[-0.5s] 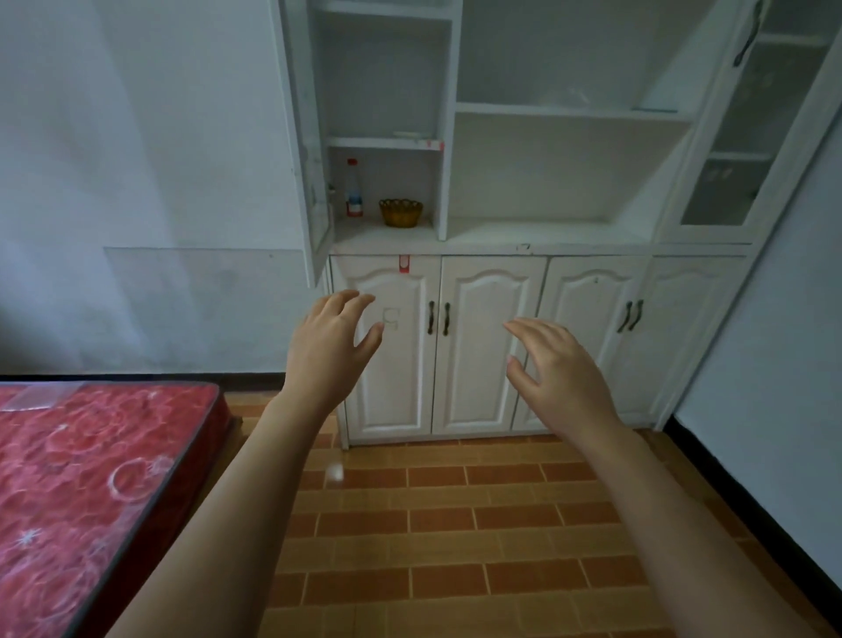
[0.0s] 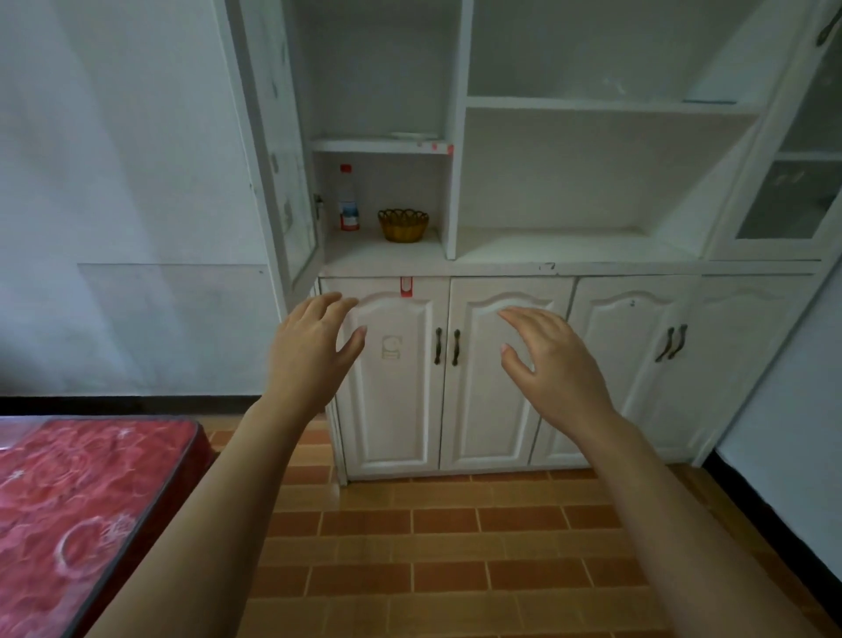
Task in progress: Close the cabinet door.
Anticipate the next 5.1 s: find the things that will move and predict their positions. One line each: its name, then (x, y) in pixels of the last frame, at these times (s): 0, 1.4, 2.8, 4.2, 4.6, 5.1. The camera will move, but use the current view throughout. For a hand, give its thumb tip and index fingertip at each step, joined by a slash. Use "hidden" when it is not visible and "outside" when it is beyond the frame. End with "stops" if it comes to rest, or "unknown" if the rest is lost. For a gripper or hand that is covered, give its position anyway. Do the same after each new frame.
white glass-paneled cabinet door with stickers: (274, 145) (274, 145) (311, 153) (371, 147) (378, 149) (379, 149)
left hand: (363, 328)/(352, 299) (283, 254)/(252, 232) (308, 236)/(305, 204) (407, 223)/(407, 181) (412, 224)/(410, 180) (426, 218)/(417, 177)
right hand: (503, 343)/(501, 308) (376, 251)/(359, 238) (391, 265)/(376, 244) (439, 243)/(444, 203) (448, 243)/(446, 206) (463, 229)/(455, 198)

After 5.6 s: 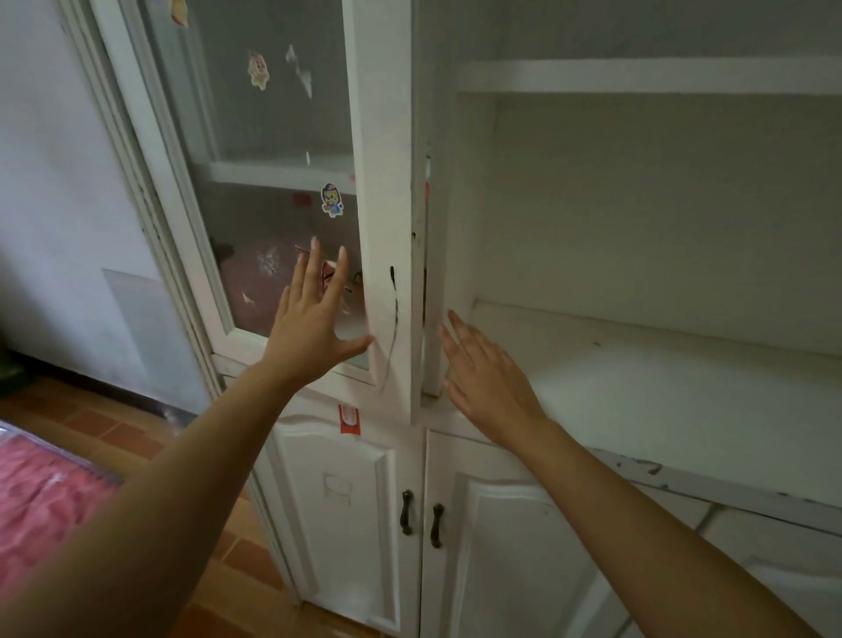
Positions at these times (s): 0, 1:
white glass-paneled cabinet door with stickers: (279, 191) (304, 189)
left hand: (378, 337)/(341, 244) (417, 324)/(358, 238)
right hand: (445, 374)/(442, 322) (453, 416)/(466, 377)

